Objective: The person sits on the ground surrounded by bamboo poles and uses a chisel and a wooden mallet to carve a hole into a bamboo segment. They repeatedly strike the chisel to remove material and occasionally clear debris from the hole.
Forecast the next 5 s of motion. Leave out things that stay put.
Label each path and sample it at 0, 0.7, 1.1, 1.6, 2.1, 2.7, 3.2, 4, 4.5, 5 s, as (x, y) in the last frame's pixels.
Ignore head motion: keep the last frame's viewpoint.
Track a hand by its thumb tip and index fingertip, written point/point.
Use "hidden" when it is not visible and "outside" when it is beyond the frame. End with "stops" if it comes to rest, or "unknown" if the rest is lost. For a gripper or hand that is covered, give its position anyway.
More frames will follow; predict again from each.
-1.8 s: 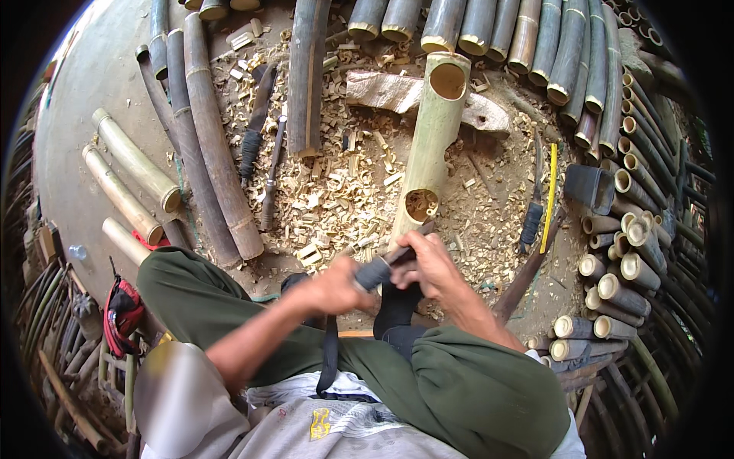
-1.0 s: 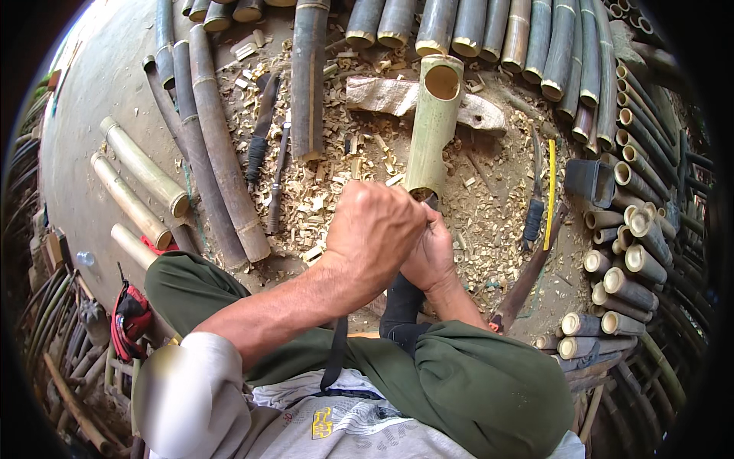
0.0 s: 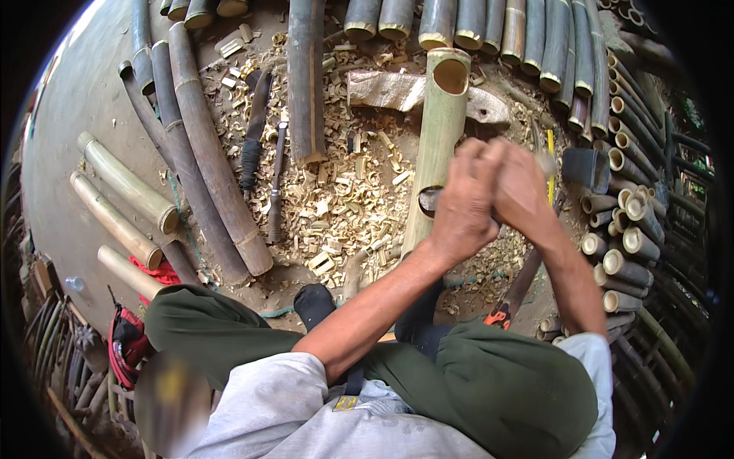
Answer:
curved carving knife with black-wrapped wooden handle: (482, 193) (488, 195) (487, 187) (476, 235) (440, 276) (487, 234) (486, 225) (489, 220) (486, 217) (508, 244)
long dark bamboo pole with a pale stripe: (305, 63) (305, 63) (305, 63) (305, 63) (305, 63) (297, 24) (318, 78) (637, 349) (614, 356) (377, 49)
left hand: (492, 208)/(507, 154) (501, 213)/(529, 154) (494, 203)/(516, 135) (499, 259)/(524, 188) (456, 259)/(498, 209) (316, 90)/(295, 80) (350, 140)/(330, 66) (576, 362)/(641, 297) (551, 356)/(616, 307) (497, 51)/(381, 1)
right hand: (472, 178)/(479, 174) (494, 193)/(495, 177) (488, 183)/(491, 164) (491, 248)/(489, 229) (431, 259)/(432, 259) (477, 237)/(484, 239) (477, 227)/(482, 225) (479, 222)/(483, 223) (476, 221)/(483, 224) (516, 222)/(507, 230)

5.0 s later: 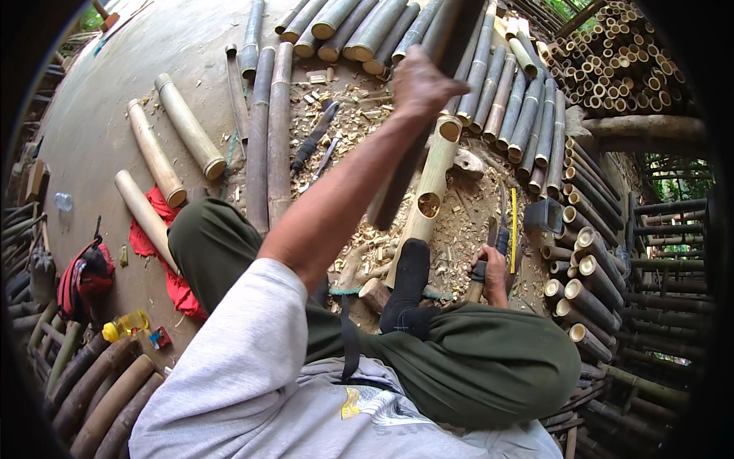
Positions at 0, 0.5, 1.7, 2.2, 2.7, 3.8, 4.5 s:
curved carving knife with black-wrapped wooden handle: (482, 266) (426, 257) (407, 257) (425, 210) (451, 237) (445, 258) (431, 266)
long dark bamboo pole with a pale stripe: (430, 86) (365, 138) stops
left hand: (474, 97)/(433, 72) (413, 195)/(389, 164) (399, 283)/(386, 268) (405, 215)/(395, 211) (475, 259)/(504, 223) (453, 270)/(472, 250) (436, 269)/(453, 266)
right hand: (489, 247)/(481, 255) (449, 234)/(436, 240) (420, 227)/(410, 242) (427, 213)/(411, 209) (464, 258)/(465, 242) (435, 278)/(438, 263) (425, 273)/(424, 267)

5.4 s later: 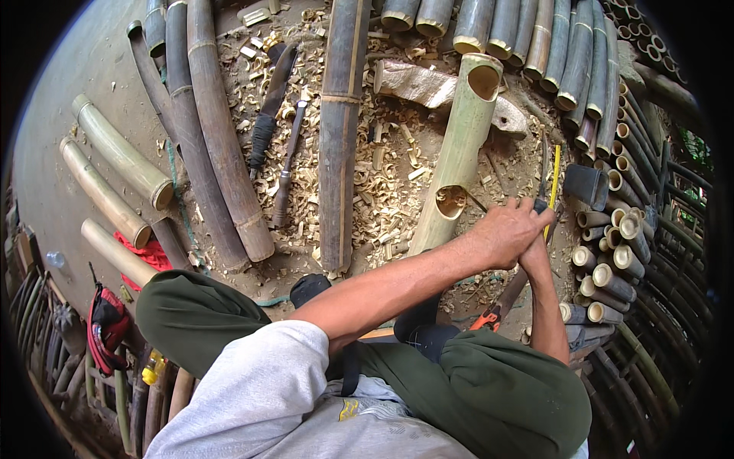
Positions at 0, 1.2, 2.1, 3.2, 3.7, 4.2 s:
curved carving knife with black-wrapped wooden handle: (487, 213) (471, 255) (491, 270) (527, 290) stops
metal chisel with dark handle: (289, 164) (289, 164) (286, 165) (312, 152) (483, 239) (481, 221)
wooden club mallet: (388, 298) (388, 298) (388, 298) hidden (516, 306) (570, 319)
left hand: (512, 241)/(546, 203) (485, 276)/(514, 232) (306, 178)/(279, 171) (345, 162)/(332, 155) (508, 267)/(504, 252) (510, 249)/(506, 234)
right hand: (503, 224)/(511, 207) (469, 269)/(467, 250) (493, 225)/(488, 233) (515, 303)/(529, 285) (501, 334)/(510, 307) (529, 328)/(548, 304)

